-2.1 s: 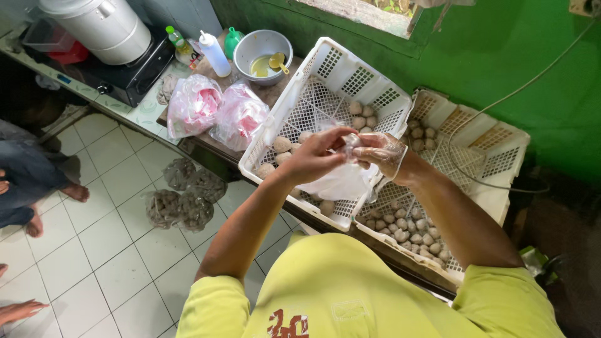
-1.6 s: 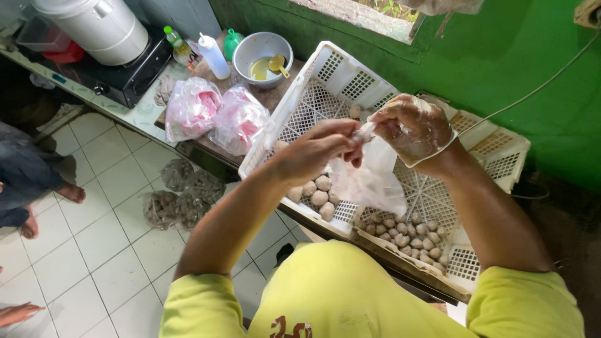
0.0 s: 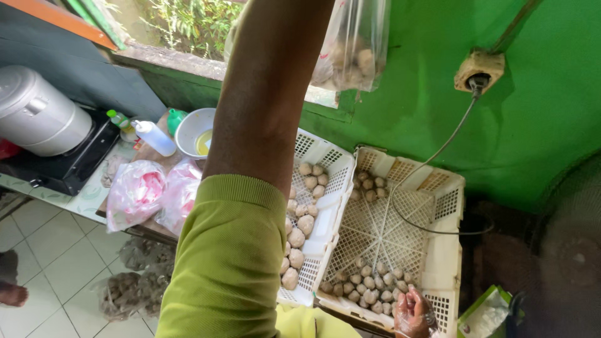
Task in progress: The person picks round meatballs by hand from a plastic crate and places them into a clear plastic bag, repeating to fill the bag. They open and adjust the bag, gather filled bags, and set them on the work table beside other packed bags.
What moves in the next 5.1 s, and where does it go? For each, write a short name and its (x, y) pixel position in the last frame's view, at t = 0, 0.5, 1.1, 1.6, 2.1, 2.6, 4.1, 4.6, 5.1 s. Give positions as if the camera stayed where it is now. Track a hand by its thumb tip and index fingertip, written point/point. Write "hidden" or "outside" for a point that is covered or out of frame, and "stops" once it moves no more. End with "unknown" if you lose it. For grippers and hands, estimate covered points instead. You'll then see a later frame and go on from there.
right hand: (399, 290)/(411, 283) (397, 287)/(409, 279) (396, 304)/(402, 298) (401, 289)/(407, 288) (320, 272)/(328, 265) (326, 273)/(333, 271) (269, 236)/(266, 232) outside outside

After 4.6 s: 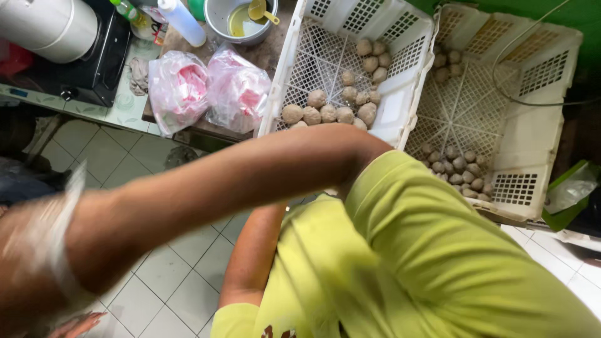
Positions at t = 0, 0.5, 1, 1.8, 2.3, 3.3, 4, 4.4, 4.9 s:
left hand: (311, 149)/(306, 143) (321, 143)/(311, 142) (317, 140)/(309, 143) (318, 137)/(306, 140) (318, 138)/(307, 140) (325, 145)/(313, 144) (322, 143)/(310, 143) (321, 142)/(309, 144) (328, 150)/(318, 137)
right hand: (47, 310)/outside outside (364, 141)/(363, 131) (342, 54)/(360, 31) (338, 71)/(347, 38) (361, 158)/(365, 150) (360, 158)/(362, 152) (361, 163)/(363, 152) (356, 161)/(357, 151)

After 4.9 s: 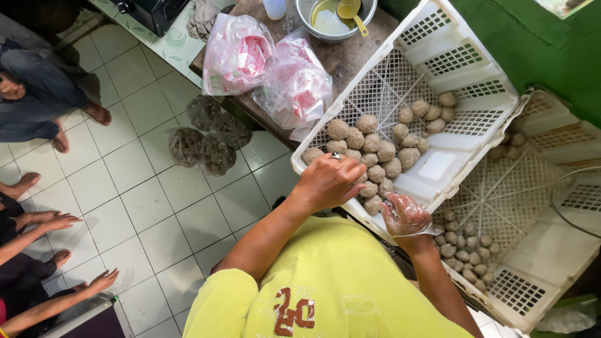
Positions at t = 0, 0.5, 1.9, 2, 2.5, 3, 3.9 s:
left hand: (363, 188)/(359, 171) (357, 194)/(363, 180) (315, 164)/(318, 154) (318, 160)/(321, 149) (329, 168)/(333, 153) (333, 169)/(333, 157) (350, 181)/(355, 164)
right hand: (382, 205)/(388, 196) (370, 188)/(377, 173) (368, 164)/(373, 137) (345, 178)/(341, 152) (336, 161)/(330, 130) (375, 134)/(380, 121) (331, 158)/(327, 144)

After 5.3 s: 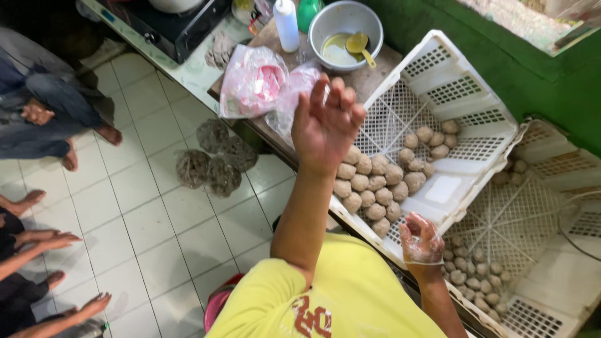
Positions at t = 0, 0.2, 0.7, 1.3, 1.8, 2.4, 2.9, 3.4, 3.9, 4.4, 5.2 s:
round meatball: (406, 156) (406, 156) (409, 161) (419, 147) stops
round meatball: (379, 163) (379, 163) (379, 163) (379, 163) (379, 163) (379, 163) (379, 163) (379, 163) (379, 163) (399, 174) (397, 173)
left hand: (300, 96)/(322, 85) (322, 161)/(341, 149) (360, 186)/(361, 177) (359, 193)/(359, 185) (362, 196)/(361, 189) stops
right hand: (402, 226)/(411, 213) (403, 227)/(412, 216) (419, 178)/(408, 163) (413, 159)/(411, 145) (416, 171)/(411, 163) (397, 186)/(392, 168) (380, 222)/(380, 195) (375, 224)/(370, 212) (381, 200)/(383, 185) (388, 183)/(393, 170) (379, 212)/(362, 203)

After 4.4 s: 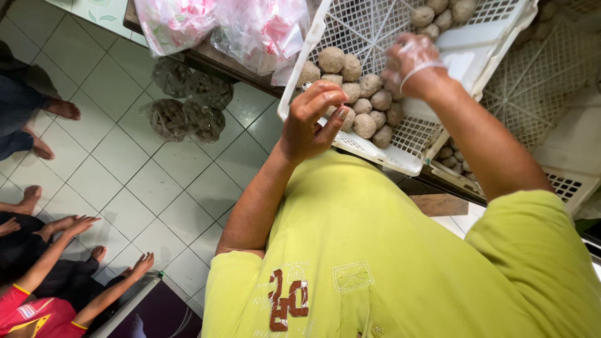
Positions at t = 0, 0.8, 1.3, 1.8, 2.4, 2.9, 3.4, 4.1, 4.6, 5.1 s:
left hand: (345, 108)/(344, 99) (348, 112)/(347, 102) (346, 107)/(345, 98) (346, 107)/(344, 99) (349, 104)/(350, 93) (351, 98)/(351, 92) (358, 100)/(361, 92) (313, 86)/(312, 72) (326, 116)/(325, 109) (214, 13)/outside
right hand: (381, 77)/(385, 58) (376, 115)/(355, 110) (361, 104)/(362, 92) (365, 131)/(360, 108) (346, 119)/(353, 100) (360, 124)/(363, 98) (359, 116)/(374, 95) (402, 128)/(410, 114) (396, 137)/(403, 122) (404, 129)/(409, 119)

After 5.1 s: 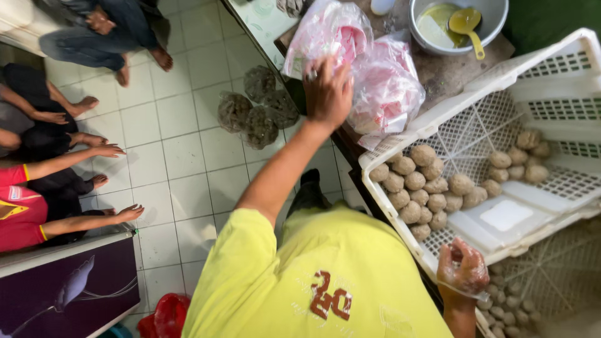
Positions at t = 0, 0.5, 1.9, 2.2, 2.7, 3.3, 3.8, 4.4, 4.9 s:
pack of pink-printed plastic bags: (329, 39) (333, 39) (333, 38) (341, 40) (337, 40) (335, 43) (335, 41) (336, 39) (330, 34)
left hand: (351, 80)/(349, 63) (345, 58)/(336, 42) (339, 29)/(334, 31) (353, 24)/(343, 26) (347, 50)/(349, 51) (334, 49)/(337, 49) (339, 40)/(342, 42) (335, 38)/(337, 32) (343, 38)/(340, 37)
right hand: (445, 246)/(455, 241) (456, 247)/(466, 251) (449, 244)/(460, 238) (454, 242)/(464, 242) (471, 242)/(477, 245) (431, 203)/(439, 202) (440, 227)/(449, 224) (464, 172)/(469, 164) (339, 32)/(334, 25)

